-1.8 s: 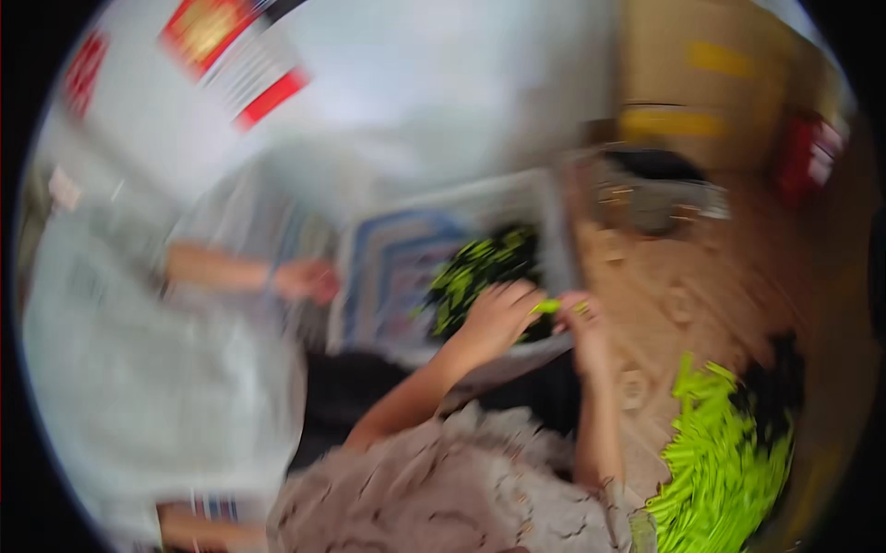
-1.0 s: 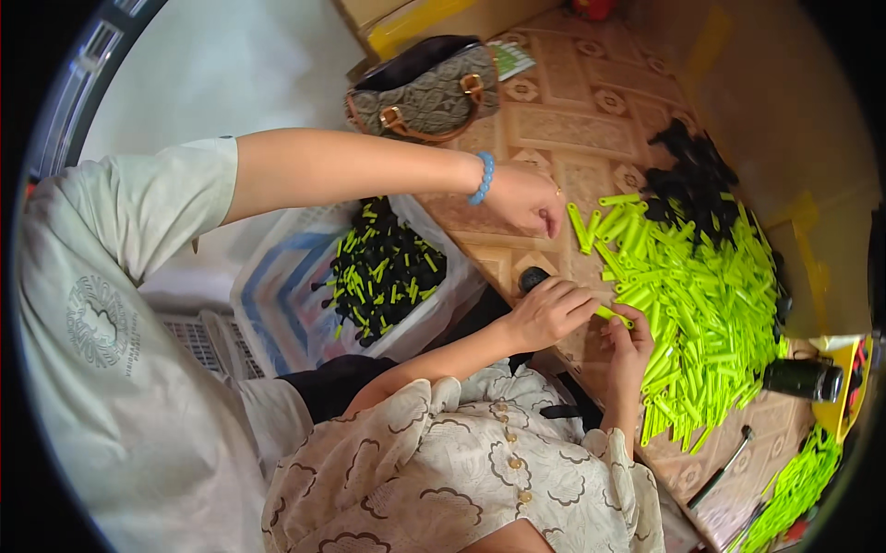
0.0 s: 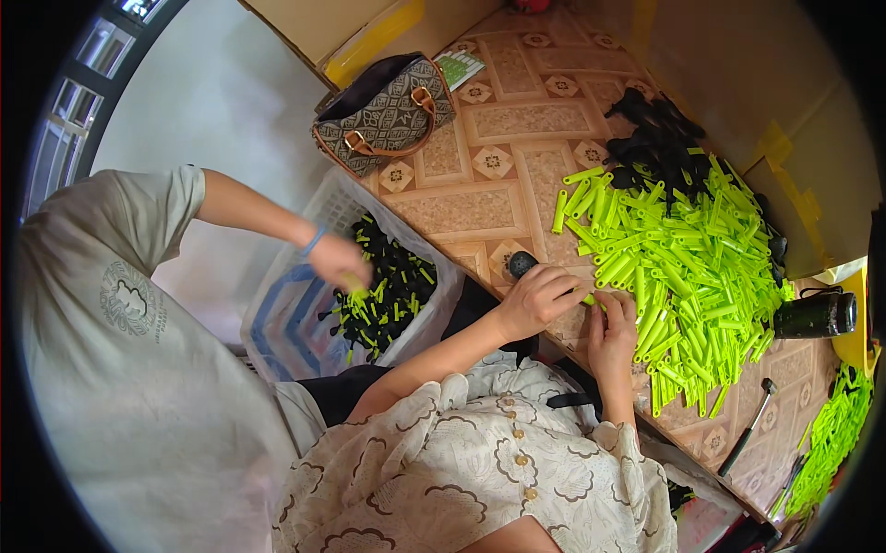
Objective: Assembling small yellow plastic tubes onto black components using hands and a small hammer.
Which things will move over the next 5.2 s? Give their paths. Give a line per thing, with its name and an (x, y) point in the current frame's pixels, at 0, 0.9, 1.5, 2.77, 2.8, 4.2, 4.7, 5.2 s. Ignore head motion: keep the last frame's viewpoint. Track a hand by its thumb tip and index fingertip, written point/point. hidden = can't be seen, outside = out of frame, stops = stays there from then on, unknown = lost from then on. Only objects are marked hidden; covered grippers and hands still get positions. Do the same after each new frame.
black spoon with lime-green handle: (561, 283) (560, 282) hidden (560, 280) (557, 278) (561, 286) (564, 280) (582, 290)
left hand: (569, 305)/(585, 290) (300, 293)/(300, 293) (632, 278)/(638, 272) (385, 332)/(382, 329) (403, 337)/(399, 335) (370, 327)/(365, 326) (539, 304)/(559, 293) (569, 307)/(584, 296)
right hand: (599, 307)/(601, 295) (596, 307)/(597, 294) (610, 316)/(611, 303) (584, 309)/(590, 297) (586, 308)/(592, 297) (598, 316)/(601, 303) (583, 320)/(595, 298) (608, 324)/(619, 308)

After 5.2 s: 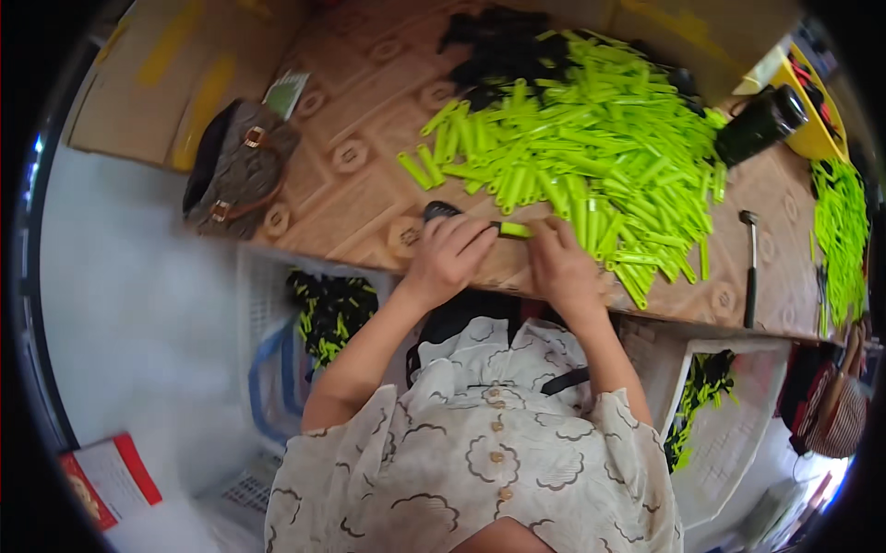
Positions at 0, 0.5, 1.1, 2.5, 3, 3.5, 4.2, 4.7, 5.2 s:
black spoon with lime-green handle: (487, 227) (485, 229) (505, 239) (495, 242) (495, 242) (495, 239) (490, 243) (490, 240) (488, 231)
small hammer with black grip: (752, 267) (752, 267) (752, 267) (621, 279) (577, 262) (593, 260) (589, 266) (565, 278) (558, 277)
left hand: (484, 250)/(491, 231) (485, 241)/(497, 221) (512, 252)/(513, 232) (492, 253)/(499, 232) (493, 257)/(499, 236) (495, 253)/(498, 229) (492, 255)/(487, 231) (476, 263)/(490, 240) (467, 252)/(476, 234)
right hand: (534, 244)/(535, 222) (526, 244)/(527, 223) (546, 253)/(548, 243) (625, 316)/(630, 295) (584, 297)/(593, 268) (603, 295)/(610, 272) (600, 300)/(605, 278) (577, 308)/(585, 288) (572, 312)/(580, 288)

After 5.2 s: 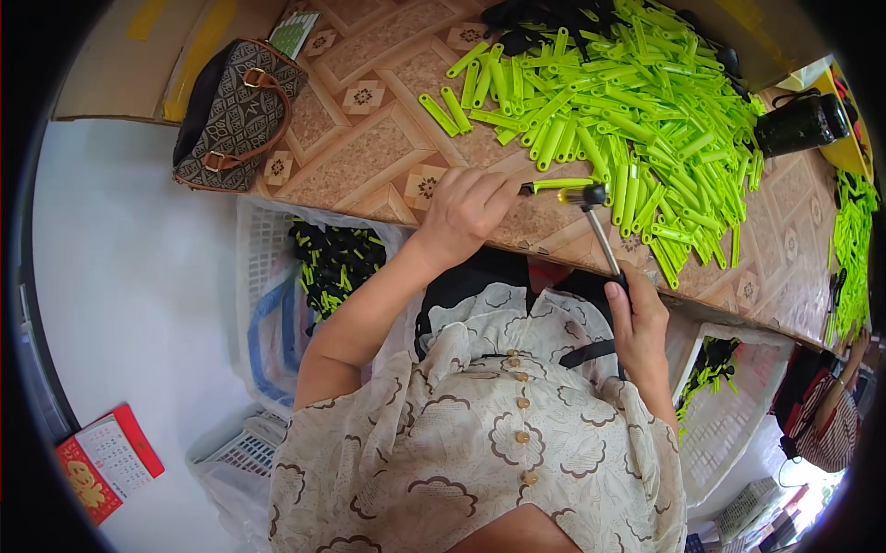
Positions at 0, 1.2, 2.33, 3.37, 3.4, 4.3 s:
black spoon with lime-green handle: (529, 187) (537, 213) (324, 320) hidden hidden hidden
small hammer with black grip: (606, 249) (597, 251) (770, 266) stops
lime-green plastic handle half: hidden hidden (726, 212) (677, 142) (677, 143) (678, 164)
left hand: (503, 207)/(516, 189) (514, 223)/(519, 212) (320, 335)/(304, 326) (525, 44)/(539, 31) (529, 47)/(541, 34) (529, 72)/(535, 53)
right hand: (610, 287)/(620, 262) (607, 288)/(619, 264) (721, 204)/(724, 190) (663, 148)/(662, 141) (665, 151)/(662, 146) (666, 165)/(662, 155)

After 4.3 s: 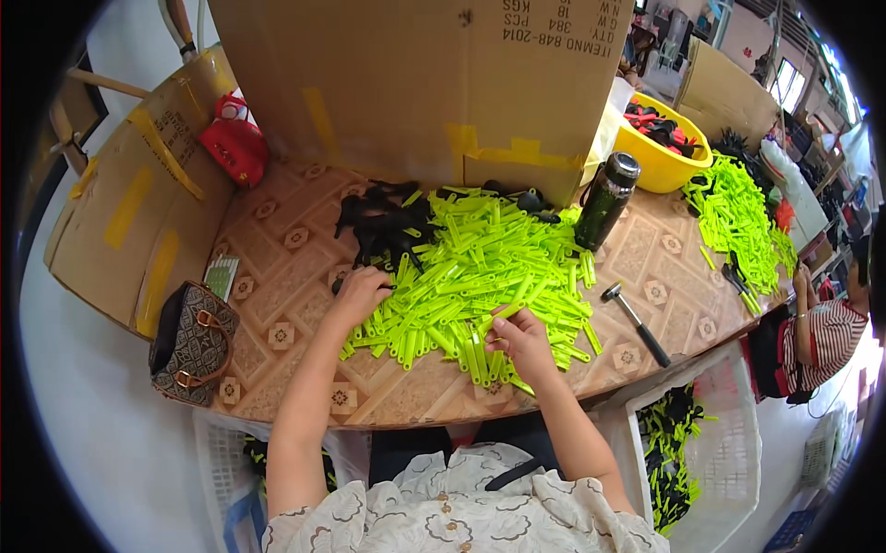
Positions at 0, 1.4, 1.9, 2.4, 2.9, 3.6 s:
black slotted spoon head: (346, 285) (466, 340) (463, 332) (459, 338) (454, 346) hidden
lime-green plastic handle half: (507, 312) (525, 287) (504, 303) (498, 309) (500, 318) (494, 358)
left hand: (389, 292)/(389, 275) (475, 332)/(480, 313) (473, 339)/(476, 321) (470, 343)/(474, 326) (474, 343)/(475, 335) (457, 380)/(451, 365)
right hand: (497, 319)/(493, 313) (521, 282)/(515, 281) (492, 304)/(495, 306) (480, 314)/(484, 312) (477, 326)/(483, 317) (473, 366)/(472, 354)

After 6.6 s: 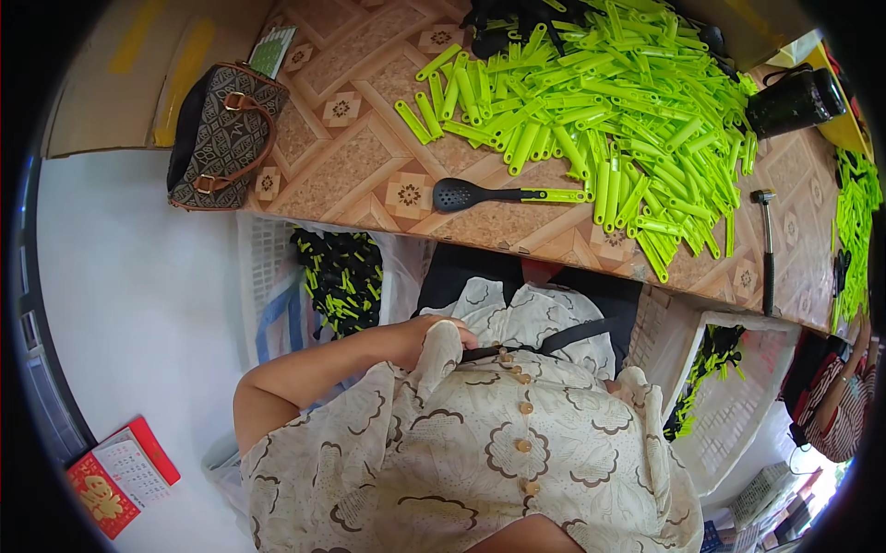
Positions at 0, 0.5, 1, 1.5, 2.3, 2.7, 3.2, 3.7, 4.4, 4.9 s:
lime-green plastic handle half: (555, 195) (555, 195) (555, 195) (556, 197) (558, 195) (554, 200) (553, 202) (550, 205) (548, 204) (539, 208)
lime-green plastic handle half: hidden hidden hidden hidden hidden hidden hidden (609, 194) (556, 203) (540, 206)
left hand: (450, 362)/(477, 347) (455, 368)/(477, 349) (453, 342)/(483, 322) (517, 193)/(521, 171) (524, 209)/(527, 183) (518, 210)/(527, 186) (520, 214)/(522, 185) (517, 214)/(520, 183) (518, 214)/(523, 185) (526, 220)/(529, 193)

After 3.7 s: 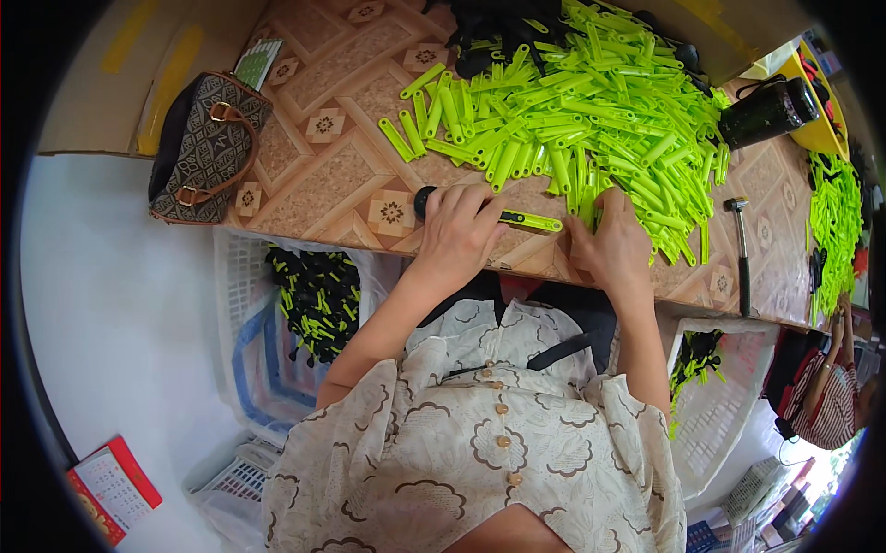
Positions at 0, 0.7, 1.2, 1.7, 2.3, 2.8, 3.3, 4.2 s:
small hammer with black grip: (742, 256) (742, 256) (742, 256) (742, 256) (742, 256) (741, 251) (699, 262) (583, 268)
black slotted spoon head: (454, 207) (452, 210) (457, 220) (454, 228) (455, 226) (439, 219) (448, 214) (448, 216)
lime-green plastic handle half: (588, 209) (539, 219) (523, 222) (523, 229) (523, 233) (523, 216) (536, 220) (524, 225)
left hand: (500, 230)/(503, 200) (500, 230)/(506, 202) (509, 236)/(512, 209) (510, 239)/(510, 220) (505, 240)/(509, 219) (481, 232)/(492, 206) (492, 237)/(512, 213) (475, 241)/(487, 226)
right hand: (573, 216)/(604, 207) (559, 234)/(546, 200) (535, 236)/(524, 207) (531, 244)/(526, 222) (534, 251)/(533, 231) (742, 273)/(751, 262) (693, 297)/(690, 274) (593, 306)/(605, 274)

